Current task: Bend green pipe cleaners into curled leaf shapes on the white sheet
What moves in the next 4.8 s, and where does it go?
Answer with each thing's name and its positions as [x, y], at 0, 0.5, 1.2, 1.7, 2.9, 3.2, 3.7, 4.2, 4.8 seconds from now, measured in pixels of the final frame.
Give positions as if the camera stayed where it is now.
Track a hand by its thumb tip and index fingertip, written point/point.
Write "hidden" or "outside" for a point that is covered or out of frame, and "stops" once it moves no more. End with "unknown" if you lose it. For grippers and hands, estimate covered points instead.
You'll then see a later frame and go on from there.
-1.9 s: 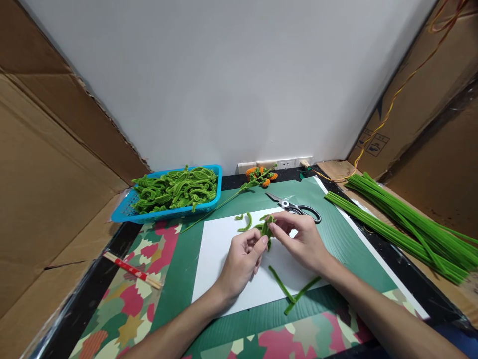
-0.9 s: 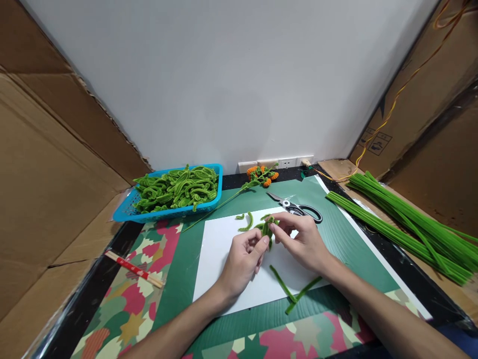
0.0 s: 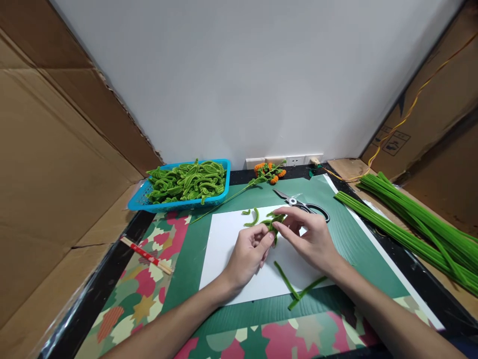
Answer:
curled green pipe cleaner leaf: [273, 226] [276, 228] [277, 238] [300, 249] [297, 248] stops
short green pipe cleaner piece: [286, 280] [286, 280] [286, 280] [286, 280] [280, 277] [267, 252] [265, 222] [278, 214] [272, 215]
left hand: [278, 230]/[268, 247] [282, 235]/[275, 249] [284, 254]/[277, 263] [282, 242]/[278, 253] [278, 238]/[272, 252] [269, 226]/[268, 236] [262, 222]/[267, 225] [283, 235]/[280, 235] [263, 215]/[269, 222]
right hand: [278, 223]/[273, 213] [285, 220]/[278, 220] [283, 241]/[271, 235] [303, 245]/[298, 248] [280, 273]/[288, 281] [277, 257]/[273, 259] [266, 219]/[270, 220] [273, 218]/[275, 199] [280, 215]/[278, 214]

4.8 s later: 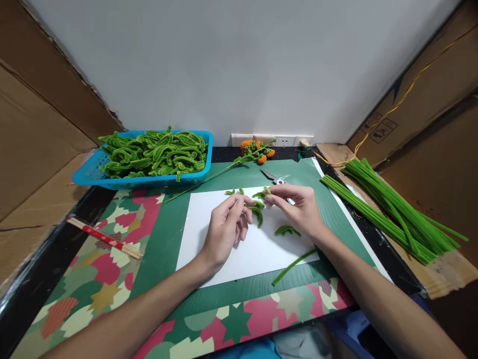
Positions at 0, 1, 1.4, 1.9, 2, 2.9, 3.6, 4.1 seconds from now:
short green pipe cleaner piece: [258, 197] [255, 203] [258, 208] [259, 208] [257, 207] [259, 204] stops
left hand: [247, 197]/[253, 205] [252, 204]/[250, 223] [259, 212]/[257, 230] [260, 215]/[262, 231] [261, 213]/[263, 229] [256, 212]/[256, 226] [249, 201]/[243, 211] [252, 203]/[244, 209]
right hand: [266, 197]/[264, 197] [265, 202]/[265, 203] [266, 203]/[266, 206] [263, 204]/[263, 207] [262, 203]/[263, 206] [268, 199]/[267, 205] stops

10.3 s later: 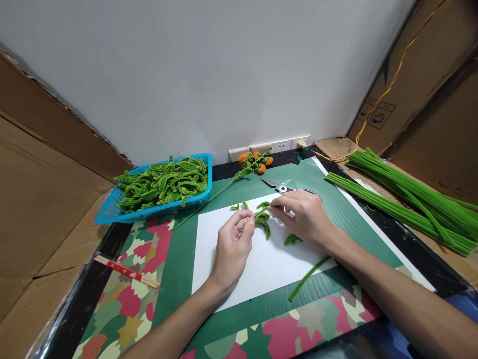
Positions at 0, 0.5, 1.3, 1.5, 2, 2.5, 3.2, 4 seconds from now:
short green pipe cleaner piece: [262, 211] [263, 213] [267, 214] [265, 211] [259, 221] [265, 224] [268, 215] [262, 215]
left hand: [256, 216]/[255, 218] [261, 217]/[256, 224] [272, 228]/[268, 232] [272, 230]/[268, 235] [259, 220]/[264, 235] [268, 223]/[271, 237] [268, 222]/[269, 229] [266, 221]/[269, 227]
right hand: [271, 206]/[273, 212] [271, 208]/[273, 215] [268, 212]/[262, 201] [267, 215]/[259, 211] [272, 218]/[254, 221] [272, 224]/[255, 228] [271, 216]/[269, 206] [270, 219]/[260, 212]

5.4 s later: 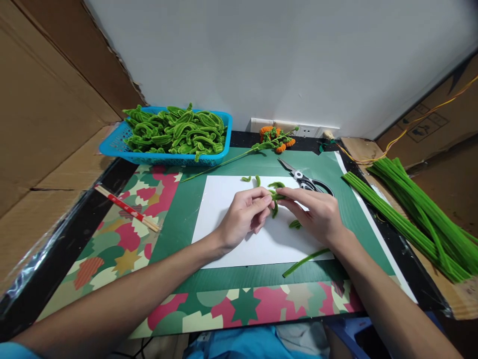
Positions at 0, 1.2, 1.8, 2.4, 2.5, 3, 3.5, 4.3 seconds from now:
left hand: [276, 196]/[271, 209] [275, 193]/[271, 204] [278, 195]/[272, 198] [276, 194]/[272, 198] [276, 196]/[272, 199] [277, 197]/[271, 204] [276, 195]/[269, 194] [274, 192]/[269, 193]
right hand: [283, 200]/[273, 195] [282, 201]/[278, 198] [280, 202]/[275, 200] [280, 197]/[274, 193] [280, 197]/[274, 194] [279, 195]/[270, 198] [277, 196]/[270, 191] [274, 196]/[277, 197]

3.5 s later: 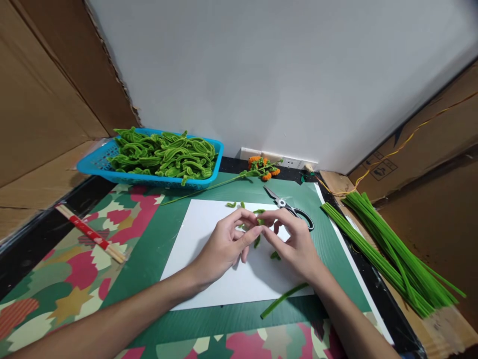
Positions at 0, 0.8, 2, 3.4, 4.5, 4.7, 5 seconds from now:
left hand: [262, 227]/[256, 224] [261, 223]/[256, 223] [266, 231]/[257, 232] [264, 233]/[257, 233] [253, 232]/[257, 236] [251, 228]/[256, 235] [261, 234]/[256, 235]
right hand: [263, 228]/[256, 222] [260, 227]/[263, 228] [265, 227]/[264, 233] [269, 230]/[262, 233] [263, 231]/[265, 242] [261, 231]/[264, 241] [269, 234]/[261, 235]

